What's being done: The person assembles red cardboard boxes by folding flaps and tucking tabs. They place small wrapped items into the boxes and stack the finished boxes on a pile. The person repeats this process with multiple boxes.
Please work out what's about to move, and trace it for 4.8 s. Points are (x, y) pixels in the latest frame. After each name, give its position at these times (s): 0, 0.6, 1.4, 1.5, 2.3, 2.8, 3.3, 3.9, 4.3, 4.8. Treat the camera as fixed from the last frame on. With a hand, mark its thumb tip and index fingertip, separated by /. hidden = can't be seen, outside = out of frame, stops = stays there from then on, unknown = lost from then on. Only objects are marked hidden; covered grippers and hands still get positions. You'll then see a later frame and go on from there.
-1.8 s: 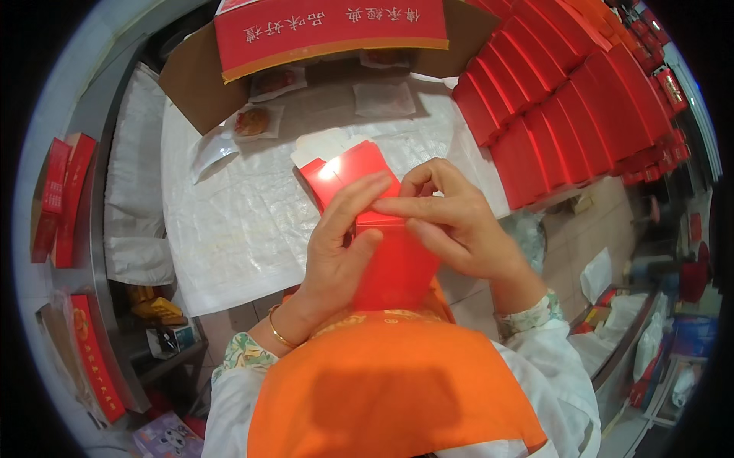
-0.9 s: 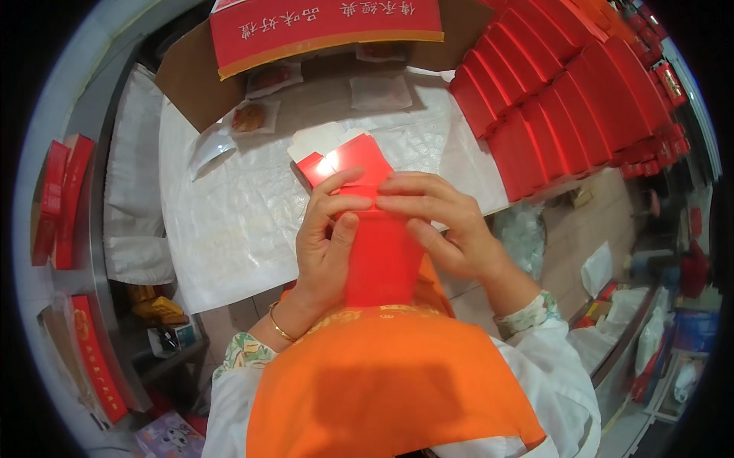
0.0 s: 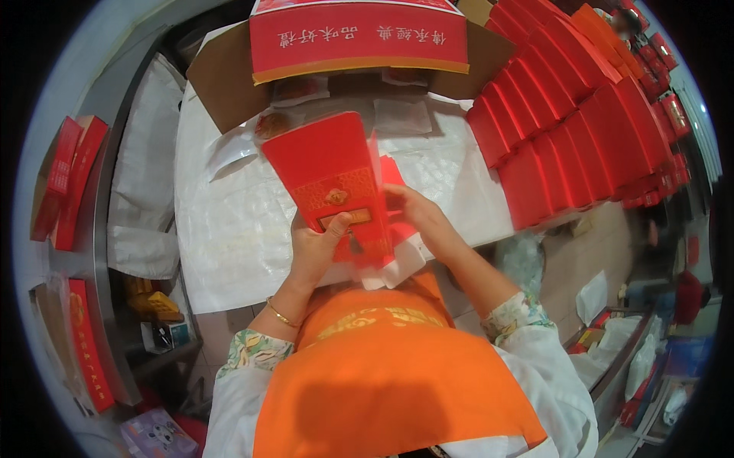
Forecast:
red cardboard box: (330, 183) (314, 197) (312, 221) (299, 222) (296, 227) (317, 226) (330, 240) (338, 232) (380, 173) (386, 188)
wrapped pastry: (275, 125) (275, 125) (275, 125) (275, 125) (271, 153) (322, 108) (321, 184) hidden hidden hidden
left hand: (349, 214)/(335, 196) (365, 236)/(343, 202) (317, 239)/(302, 220) (312, 247)/(292, 227) (307, 247)/(279, 227) (324, 235)/(293, 214) (335, 249)/(311, 224) (342, 241)/(306, 211) (382, 177)/(332, 127) (382, 196)/(366, 151)
right hand: (395, 209)/(379, 188) (350, 257)/(354, 207) (344, 125)/(348, 112) (329, 112)/(335, 100) (287, 168)/(290, 140) (347, 137)/(365, 71) (353, 187)/(361, 159) (376, 197)/(383, 157) (407, 155)/(414, 118) (415, 171)/(413, 142)

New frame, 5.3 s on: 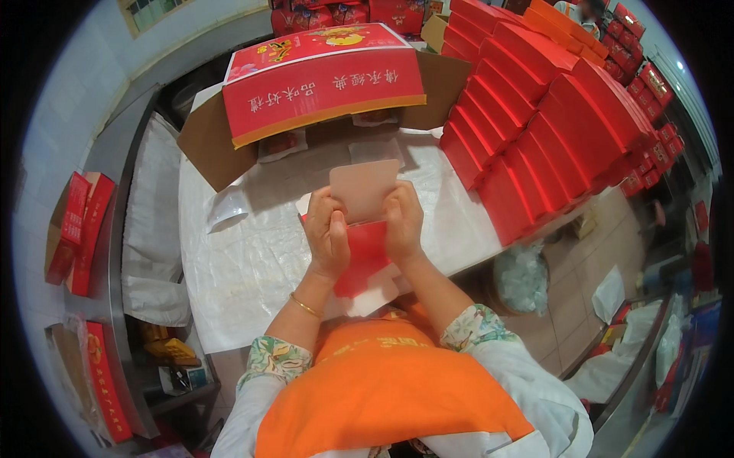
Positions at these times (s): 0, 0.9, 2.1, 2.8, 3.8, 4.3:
left hand: (335, 212)/(342, 215) (335, 201)/(346, 194) (363, 235)/(360, 207) (370, 228)/(354, 190) (375, 235)/(352, 184) (373, 234)/(353, 185)
right hand: (389, 201)/(388, 207) (387, 196)/(386, 182) (377, 232)/(378, 199) (376, 220)/(362, 202) (381, 215)/(361, 197) (381, 215)/(360, 200)

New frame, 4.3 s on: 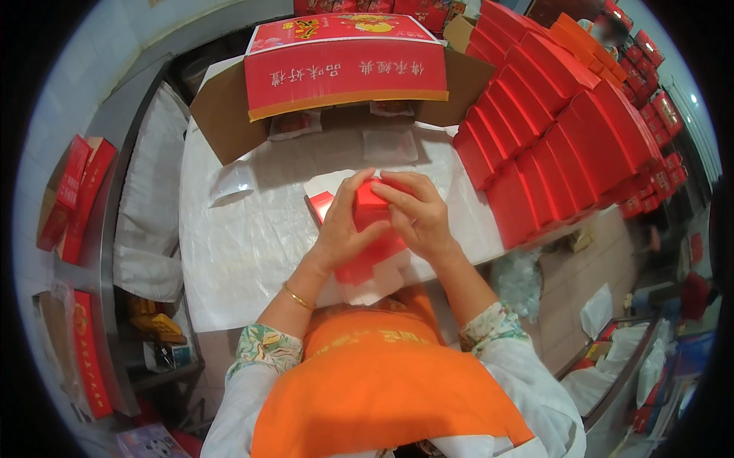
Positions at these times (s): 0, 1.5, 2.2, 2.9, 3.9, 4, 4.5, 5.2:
red cardboard box: (374, 212) (379, 218) (385, 215) (361, 186) (355, 192) (358, 190) (592, 113) (631, 138)
left hand: (386, 222)/(370, 171) (369, 216)/(377, 199) (371, 217)/(368, 191) (358, 209)/(325, 170) (297, 179)/(302, 171) (297, 177)/(302, 168) (287, 218)/(289, 200) (316, 243)/(321, 237)
right hand: (395, 204)/(378, 186) (392, 218)/(385, 201) (397, 217)/(396, 189) (383, 213)/(390, 181) (368, 240)/(390, 182) (371, 238)/(393, 179) (556, 164)/(603, 129) (610, 163)/(635, 153)

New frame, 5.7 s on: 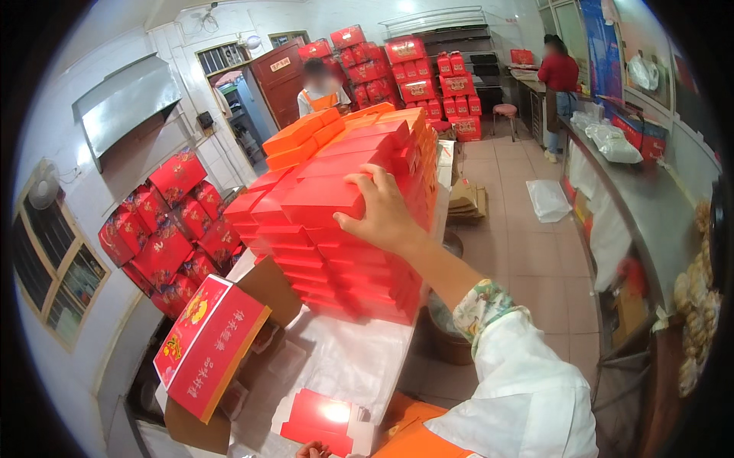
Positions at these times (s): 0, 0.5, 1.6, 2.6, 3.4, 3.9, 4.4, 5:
red cardboard box: (325, 200) (339, 182) (274, 278) stops
red cardboard box: (323, 421) (323, 421) (323, 421) (293, 432) (351, 447) (349, 453) (294, 452) (300, 440)
left hand: (310, 447)/(309, 443) (319, 446)/(319, 442) (318, 453)/(314, 447) (281, 439)/(275, 428) (361, 442)/(327, 422) (376, 455)/(336, 431) (294, 453)/(292, 450) (317, 440)/(309, 437)
right hand: (341, 215)/(353, 177) (352, 193)/(362, 159) (350, 236)/(344, 222) (301, 388)/(299, 380) (362, 408)/(343, 386) (358, 417)/(339, 423) (313, 407)/(303, 381) (315, 435)/(308, 407)

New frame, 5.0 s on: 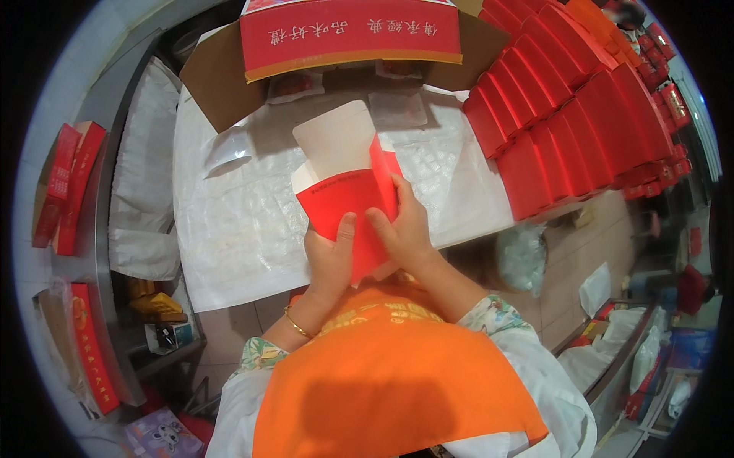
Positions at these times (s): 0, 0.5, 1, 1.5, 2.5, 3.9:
red cardboard box: (346, 200) (361, 211) (383, 229) (391, 229) (392, 242) (402, 243)
left hand: (354, 214)/(340, 200) (357, 225)/(305, 180) (375, 241)/(335, 184) (380, 225)/(349, 174) (347, 212)/(368, 213) (370, 192)/(375, 167)
right hand: (364, 210)/(385, 174) (383, 221)/(394, 171) (407, 234)/(415, 183) (418, 205)/(405, 178) (415, 217)/(417, 209) (427, 188)/(408, 172)

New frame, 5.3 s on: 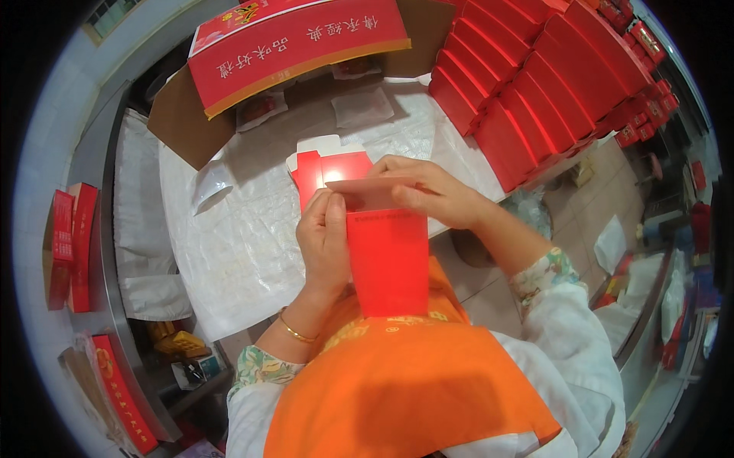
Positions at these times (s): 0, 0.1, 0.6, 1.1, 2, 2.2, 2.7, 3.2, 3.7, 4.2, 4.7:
red cardboard box: (388, 250) (388, 250) (394, 256) (396, 256) (394, 254) (394, 255) (394, 256) (399, 254) (396, 254) (396, 249) (404, 253)
left hand: (340, 199)/(352, 203) (334, 198)/(349, 198) (346, 219)/(367, 204) (357, 220)/(374, 205) (374, 216)/(382, 199) (373, 214)/(378, 198) (389, 232)/(379, 192) (389, 231)/(383, 186) (377, 225)/(381, 191) (363, 206)/(370, 177) (370, 244)/(361, 198)
right hand: (390, 204)/(360, 187) (393, 215)/(361, 191) (406, 225)/(384, 201) (412, 226)/(409, 197) (411, 207)/(399, 193) (411, 206)/(396, 196) (421, 209)/(398, 197) (430, 209)/(406, 199) (426, 209)/(400, 200) (419, 197)/(399, 186) (376, 195)/(359, 207)

